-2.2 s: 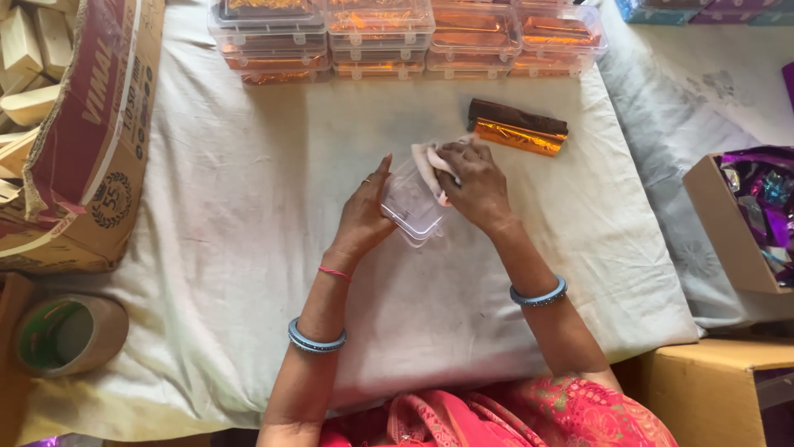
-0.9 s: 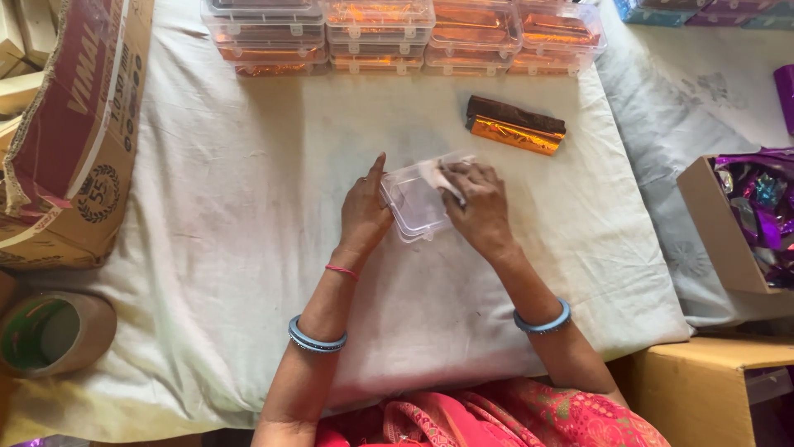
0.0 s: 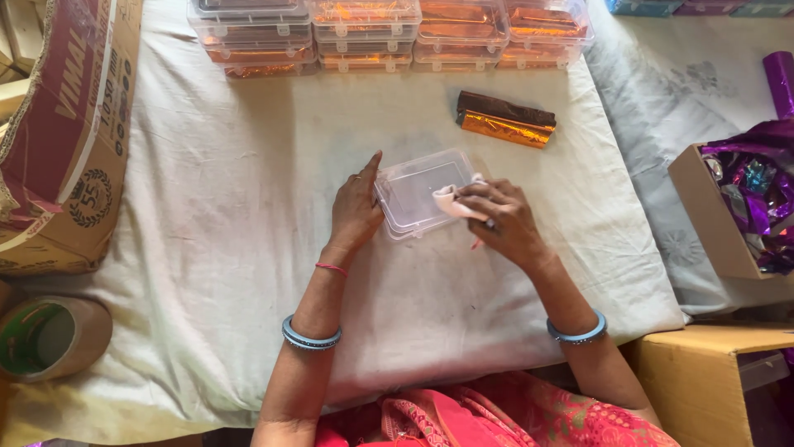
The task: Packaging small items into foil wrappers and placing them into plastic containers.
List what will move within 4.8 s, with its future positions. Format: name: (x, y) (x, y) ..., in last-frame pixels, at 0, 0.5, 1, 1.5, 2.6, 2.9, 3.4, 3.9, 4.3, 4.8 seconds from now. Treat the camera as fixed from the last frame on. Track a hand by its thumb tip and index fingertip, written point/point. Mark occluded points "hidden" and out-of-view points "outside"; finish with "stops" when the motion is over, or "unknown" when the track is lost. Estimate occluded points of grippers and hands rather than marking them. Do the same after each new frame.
clear plastic hinged box: (426, 192) (396, 170) (407, 190) (403, 193) (400, 187) (399, 186) (392, 169) (380, 171) (384, 172) (387, 158)
pale pink cloth: (457, 202) (489, 164) (425, 138) (415, 139) (435, 173) (438, 172) (415, 183) (396, 165) (409, 180) (408, 169)
left hand: (382, 194)/(377, 152) (346, 160)/(365, 167) (357, 164)/(379, 168) (359, 164)/(381, 169) (362, 164)/(367, 151) (369, 171)/(379, 168) (357, 162)/(371, 158) (355, 162)/(361, 153) (355, 166)/(358, 152) (341, 160)/(351, 164)
right hand: (468, 220)/(456, 206) (491, 165)/(489, 164) (425, 148)/(427, 127) (422, 151)/(416, 126) (446, 183)/(439, 168) (450, 184)/(445, 164) (423, 195)/(414, 171) (398, 185)/(384, 165) (409, 202)/(411, 183) (355, 242)/(349, 231)

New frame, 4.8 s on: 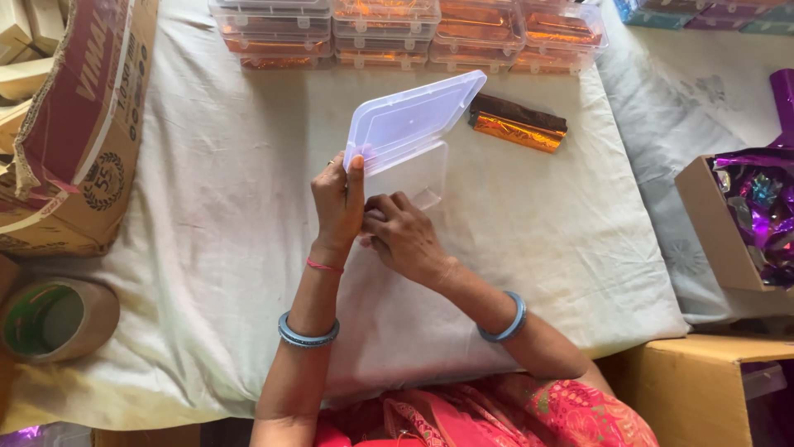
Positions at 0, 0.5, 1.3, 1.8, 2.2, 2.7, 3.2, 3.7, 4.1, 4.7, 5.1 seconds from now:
clear plastic hinged box: (403, 155) (396, 166) (406, 162) (371, 150) (387, 158) (397, 156) (405, 137) stops
pale pink cloth: (423, 166) (424, 154) (381, 263) (516, 227) (589, 221) stops
orange foil packet: (517, 133) (517, 133) (517, 133) (517, 133) (517, 133) (517, 133) (517, 133) (506, 130) (503, 130) (496, 140) (406, 156)
left hand: (358, 155)/(366, 159) (367, 161)/(368, 158) (364, 166)/(369, 163) (315, 147)/(341, 154) (333, 146)/(356, 156) (343, 153)/(328, 146) (367, 168)/(357, 153) (366, 171)/(357, 152) stops
right hand: (367, 237)/(361, 226) (410, 183)/(411, 148) (376, 241)/(383, 237) (521, 222)/(515, 212) (473, 199)/(478, 180) (454, 186)/(453, 174) (455, 170)/(460, 167) (519, 141)/(523, 119) (518, 145)/(517, 134) (503, 154)/(506, 134) (425, 160)/(415, 146)

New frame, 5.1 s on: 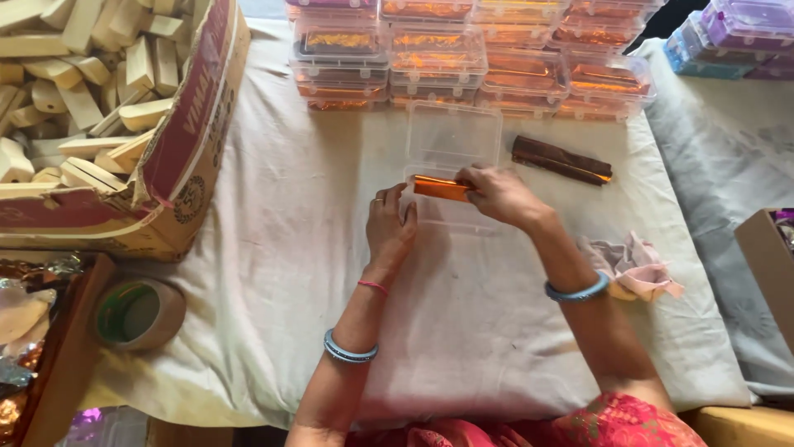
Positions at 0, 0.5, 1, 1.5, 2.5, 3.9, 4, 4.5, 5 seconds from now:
dark brown foil packet: (562, 160) (562, 160) (562, 160) (562, 160) (562, 160) (516, 186) (501, 193) (478, 216) (539, 171)
left hand: (411, 204)/(403, 185) (410, 213)/(413, 181) (411, 215)/(414, 190) (409, 218)/(421, 182) (411, 215)/(413, 184) (414, 197)/(401, 175) (412, 192)/(401, 170) (447, 216)/(432, 177) (430, 205)/(421, 182)
right hand: (468, 193)/(459, 180) (456, 192)/(448, 179) (456, 193)/(450, 174) (450, 200)/(445, 184) (502, 189)/(502, 173) (541, 205)/(534, 171) (528, 210)/(514, 175) (512, 226)/(504, 190) (569, 200)/(564, 192)

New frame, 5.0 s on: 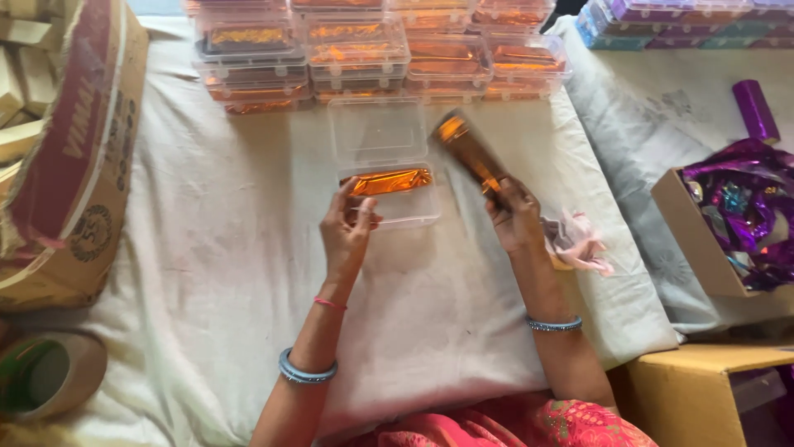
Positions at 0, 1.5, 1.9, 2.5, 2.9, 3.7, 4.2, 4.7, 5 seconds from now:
dark brown foil packet: (475, 158) (529, 155) (425, 189) (396, 200) (392, 201) (395, 203) (395, 202) (389, 204) (387, 209)
left hand: (372, 203)/(360, 180) (341, 215)/(336, 185) (342, 214)/(335, 184) (380, 215)/(364, 182) (387, 214)/(370, 185) (381, 212)/(377, 193) (382, 212)/(377, 194) (369, 207)/(362, 195) (355, 205)/(352, 196)
right hand: (506, 183)/(502, 175) (540, 178)/(536, 172) (457, 190)/(453, 184) (411, 192)/(415, 188) (405, 196)/(411, 187) (440, 204)/(436, 196) (425, 210)/(429, 208) (418, 212)/(419, 194) (422, 211)/(422, 194)

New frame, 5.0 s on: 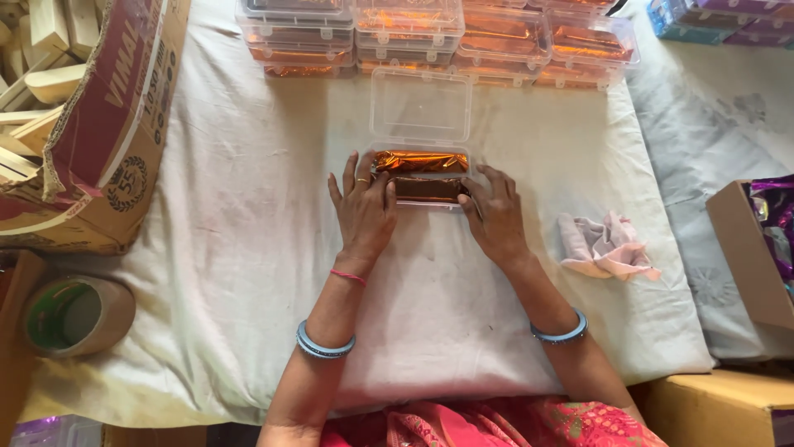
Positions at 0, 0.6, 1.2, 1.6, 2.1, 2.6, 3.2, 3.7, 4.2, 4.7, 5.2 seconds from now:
clear plastic hinged box: (421, 145) (421, 145) (421, 145) (424, 146) (424, 145) (424, 144) (424, 176) (438, 155) stops
orange foil packet: (421, 161) (421, 161) (421, 161) (421, 161) (421, 161) (421, 161) (427, 160) (443, 138) (445, 143) (441, 146) (445, 141)
dark brown foil packet: (423, 190) (420, 188) (420, 186) (423, 188) (423, 188) (423, 188) (425, 186) (440, 169) (442, 171) (440, 174) (442, 168)
left hand: (391, 182)/(388, 173) (386, 187)/(384, 185) (385, 184)/(382, 185) (377, 183)/(370, 161) (367, 174)/(352, 148) (358, 165)/(352, 147) (380, 186)/(370, 157) (397, 183)/(380, 141) (424, 206)/(384, 138) (420, 207)/(394, 147) (425, 205)/(390, 139)
right hand: (461, 196)/(463, 178) (459, 198)/(465, 187) (444, 207)/(461, 182) (488, 162)/(491, 148) (522, 115)/(493, 108) (504, 102)/(480, 103) (468, 184)/(479, 160) (482, 173)/(485, 142) (487, 173)/(498, 139) stops

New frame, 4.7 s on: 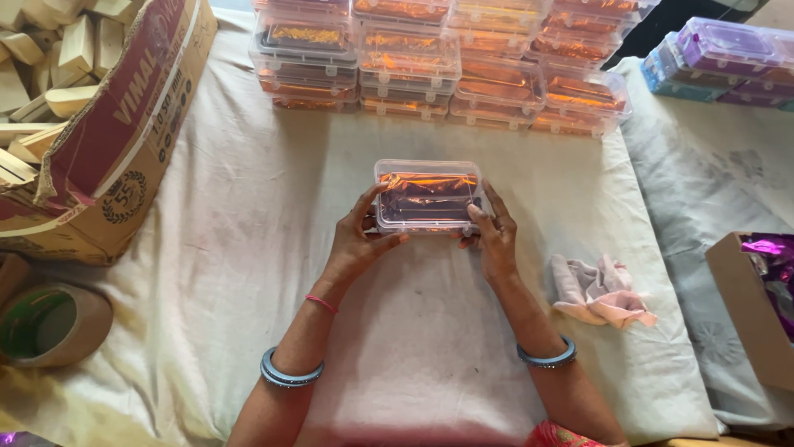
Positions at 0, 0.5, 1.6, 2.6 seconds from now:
left hand: (407, 237)/(385, 180) (411, 235)/(381, 172) (406, 224)/(403, 200) (386, 202)/(378, 185)

